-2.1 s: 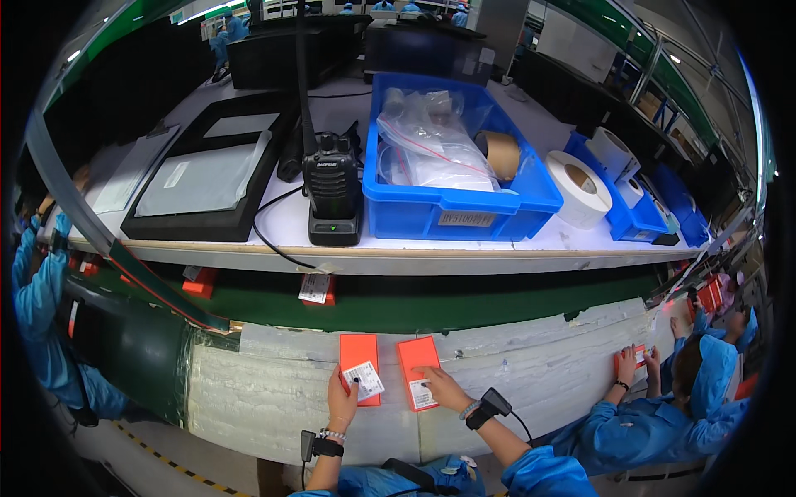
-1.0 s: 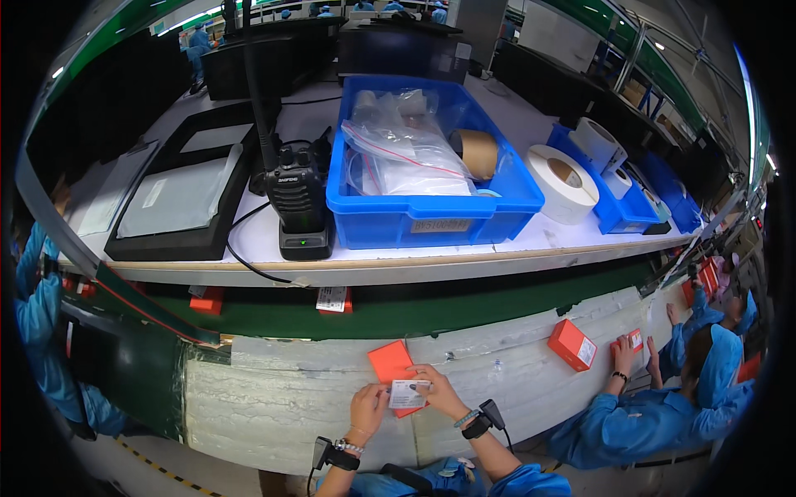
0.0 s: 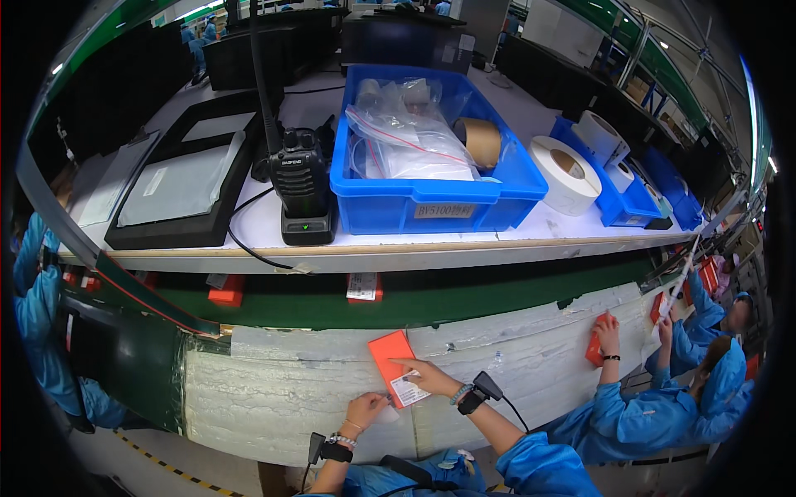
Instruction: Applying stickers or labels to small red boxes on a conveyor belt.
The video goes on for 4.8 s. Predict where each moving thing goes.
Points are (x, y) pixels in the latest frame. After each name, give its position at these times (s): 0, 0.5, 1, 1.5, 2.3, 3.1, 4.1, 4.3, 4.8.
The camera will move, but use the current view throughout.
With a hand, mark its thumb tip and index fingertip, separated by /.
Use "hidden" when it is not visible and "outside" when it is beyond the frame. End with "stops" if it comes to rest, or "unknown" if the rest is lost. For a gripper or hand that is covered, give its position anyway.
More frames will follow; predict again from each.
small red box: (397, 364) (397, 364) (397, 364) (409, 362) (633, 339) stops
small red box: (364, 288) (364, 288) (364, 288) (364, 288) (427, 291) (403, 370) stops
white barcode label: (409, 389) (406, 389) (402, 389) (472, 383) (583, 356) stops
white barcode label: (362, 286) (362, 286) (362, 286) (362, 286) (424, 283) (408, 421) (410, 385) (412, 395) (408, 394)
bunch of white label backing papers: hidden hidden hidden hidden hidden hidden (361, 415) (387, 421) (387, 420)
left hand: (387, 400)/(382, 400) (394, 402)/(388, 401) (393, 403)/(386, 404) (292, 475)/(293, 481) (285, 449)/(296, 454) (377, 410)/(384, 410) (355, 400)/(357, 402) (387, 405)/(383, 406) (394, 405)/(387, 404)
right hand: (410, 378)/(392, 362) (405, 378)/(392, 360) (405, 378)/(391, 363) (404, 379)/(418, 350) (415, 306)/(434, 285) (411, 423)/(393, 412) (422, 384)/(409, 362) (412, 387)/(399, 365) (409, 384)/(399, 364)

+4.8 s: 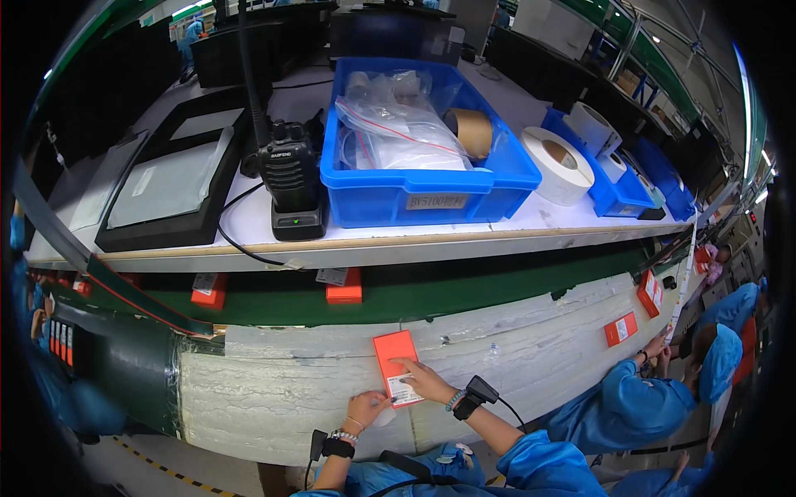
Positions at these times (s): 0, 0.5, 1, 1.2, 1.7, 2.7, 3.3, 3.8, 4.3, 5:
small red box: (398, 364) (398, 364) (412, 356) (512, 338) (630, 328) stops
small red box: (343, 287) (343, 287) (343, 287) (343, 287) (386, 281) (395, 384) stops
white barcode label: (404, 389) (403, 390) (495, 369) (522, 360) (587, 341) stops
white barcode label: (332, 276) (332, 276) (332, 276) (332, 276) (356, 340) (399, 431) (391, 471) (376, 457) (399, 414) (403, 411)
bunch of white label backing papers: (384, 416) (384, 416) (364, 411) (328, 414) (326, 425) hidden hidden hidden (364, 444) (376, 446)
left hand: (391, 401)/(383, 400) (391, 401)/(384, 400) (361, 406)/(358, 401) (325, 412)/(324, 405) (310, 411)/(319, 412) (375, 410)/(382, 411) (371, 425)/(382, 422) (368, 421)/(378, 417) (352, 406)/(363, 417) (389, 418)/(387, 423)
right hand: (405, 379)/(394, 359) (405, 379)/(393, 359) (407, 376)/(415, 347) (477, 351)/(490, 325) (377, 295)/(399, 284) (406, 414)/(387, 393) (393, 439)/(369, 418) (386, 432)/(369, 415) (409, 399)/(392, 385) (406, 398)/(389, 382)

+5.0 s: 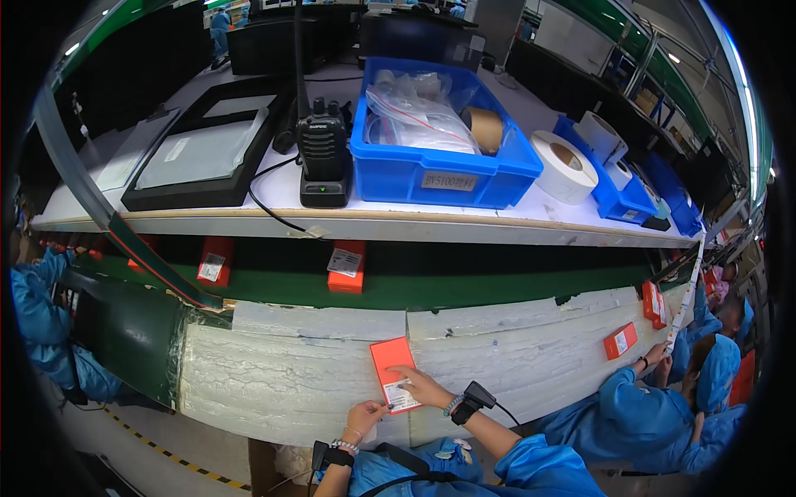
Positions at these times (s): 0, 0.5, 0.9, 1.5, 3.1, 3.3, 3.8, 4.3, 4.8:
small red box: (396, 372) (394, 367) (483, 341) (617, 326) stops
small red box: (347, 267) (347, 267) (347, 267) (388, 275) (403, 355) stops
white barcode label: (402, 395) (391, 391) (477, 377) (572, 348) stops
white barcode label: (345, 262) (345, 262) (345, 262) hidden (395, 372) (380, 383) (367, 382) (401, 374) (400, 376)
bunch of white label backing papers: (371, 434) (363, 423) (331, 333) (357, 312) hidden hidden (368, 413) (356, 410) (369, 420)
left hand: (387, 407)/(384, 412) (366, 390)/(368, 398) (375, 312)/(350, 292) (397, 298)/(371, 278) (386, 398)/(380, 391) (386, 391)/(382, 388) (363, 372)/(371, 374) (345, 372)/(362, 387) (377, 391)/(374, 396)
right hand: (406, 386)/(390, 368) (391, 394)/(389, 368) (463, 366)/(483, 341) (453, 376)/(465, 355) (396, 375)/(400, 363) (392, 380)/(394, 361) (388, 390)/(377, 376) (409, 378)/(399, 356) (406, 375)/(398, 356)

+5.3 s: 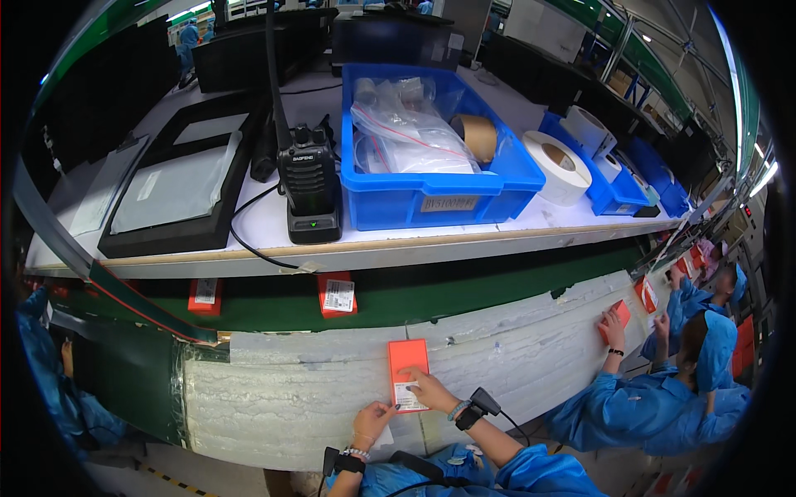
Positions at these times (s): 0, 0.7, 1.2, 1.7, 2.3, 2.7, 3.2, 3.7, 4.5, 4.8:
small red box: (409, 372) (526, 347) (632, 325) stops
small red box: (337, 294) (337, 294) (374, 296) (404, 371) stops
white barcode label: (410, 396) (530, 363) (570, 348) (570, 348) (570, 348) (570, 348) (570, 348) hidden hidden hidden
white barcode label: (338, 296) (338, 296) (374, 289) (418, 381) (418, 414) (391, 414) (415, 398) (412, 394) (409, 397) (453, 389)
bunch of white label backing papers: (384, 436) (376, 434) (378, 436) (371, 428) (370, 435) (370, 440) (361, 431) (389, 434) (389, 436) (381, 436)
left hand: (395, 409)/(388, 411) (365, 406)/(372, 417) (367, 408)/(368, 418) (363, 398)/(371, 403) (400, 410)/(402, 407) (373, 400)/(379, 396) (369, 403)/(372, 400) (396, 405)/(396, 409) (400, 408)/(395, 412) (378, 408)/(377, 416)
right hand: (410, 389)/(402, 372) (472, 352)/(486, 328) (362, 317)/(380, 289) (406, 413)/(420, 381) (412, 404)/(394, 395) (404, 413)/(387, 396) (419, 406)/(403, 389) (411, 386)/(396, 372) (409, 388)/(395, 372) (389, 388)/(394, 359)

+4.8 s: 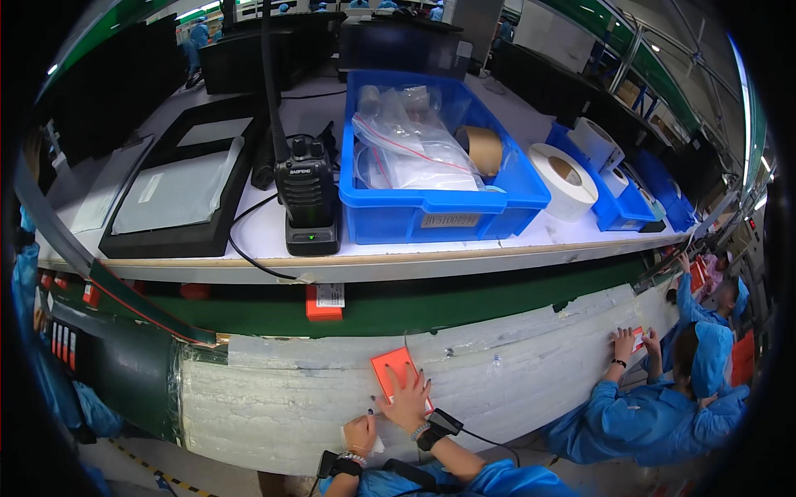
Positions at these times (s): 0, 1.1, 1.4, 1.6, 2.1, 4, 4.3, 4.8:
small red box: (400, 380) (616, 350) stops
small red box: (325, 302) (370, 317) (396, 372) stops
white barcode label: (444, 402) (572, 365) stops
white barcode label: (330, 296) (377, 308) (410, 383) (408, 396) (404, 397) (375, 430) (411, 387) (402, 397)
bunch of white label backing papers: (376, 444) (362, 440) (375, 441) (374, 444) (386, 448) (369, 453) (351, 438) (383, 433)
left hand: (374, 415)/(372, 423) (338, 413)/(349, 416) (350, 410)/(365, 422) (361, 412)/(371, 422) (390, 422)/(390, 421) (363, 411)/(372, 417) (343, 408)/(349, 411) (389, 409)/(388, 410)
right hand: (386, 397)/(392, 368) (362, 339)/(381, 310) (398, 410)/(406, 385) (412, 418)/(410, 403) (403, 405)/(399, 372) (384, 425)/(371, 409) (420, 385)/(413, 363) (404, 387)/(386, 370)

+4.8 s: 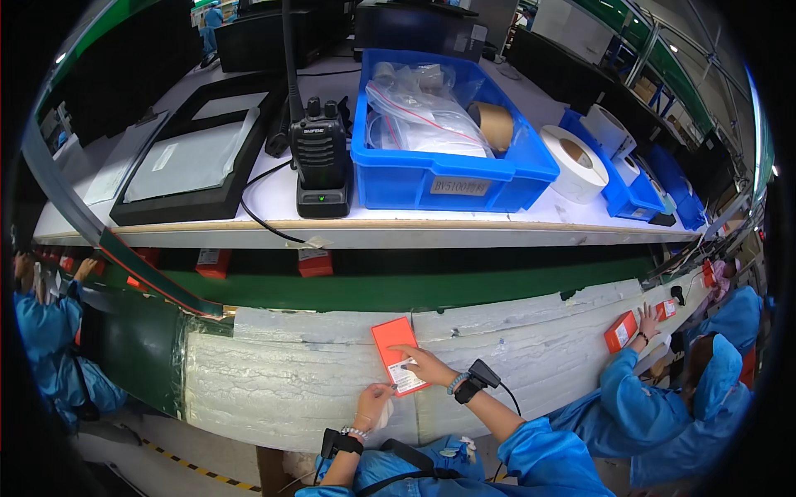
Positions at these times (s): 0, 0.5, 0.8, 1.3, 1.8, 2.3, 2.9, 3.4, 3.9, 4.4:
small red box: (399, 354) (399, 354) (399, 354) (397, 350) (494, 343) (549, 337) stops
small red box: (316, 262) (316, 262) (316, 262) (316, 262) (316, 262) (350, 262) (347, 282) (378, 315) (396, 333) (394, 353)
white barcode label: (405, 375) (406, 375) (406, 377) (458, 372) (511, 362) (562, 348) hidden hidden hidden hidden
white barcode label: (313, 253) (313, 253) (313, 253) (313, 253) (313, 253) (312, 267) (311, 283) (364, 329) (402, 359) (417, 479)
bunch of white label backing papers: (384, 413) (385, 413) (385, 414) (318, 417) (304, 464) hidden hidden hidden hidden hidden
left hand: (392, 388)/(391, 389) (393, 389)/(392, 389) (394, 390)/(392, 390) (318, 392)/(321, 394) (279, 439)/(289, 438) (276, 442)/(284, 440) (269, 444)/(275, 439) (266, 445)/(269, 439) (316, 386)/(316, 375) (403, 384)/(405, 378)
right hand: (408, 366)/(391, 347) (407, 367)/(394, 348) (407, 369)/(393, 350) (390, 380)/(389, 353) (477, 356)/(491, 332) (376, 290)/(391, 257) (380, 289)/(387, 272) (410, 379)/(404, 366) (417, 336)/(417, 325) (434, 372)/(437, 350)

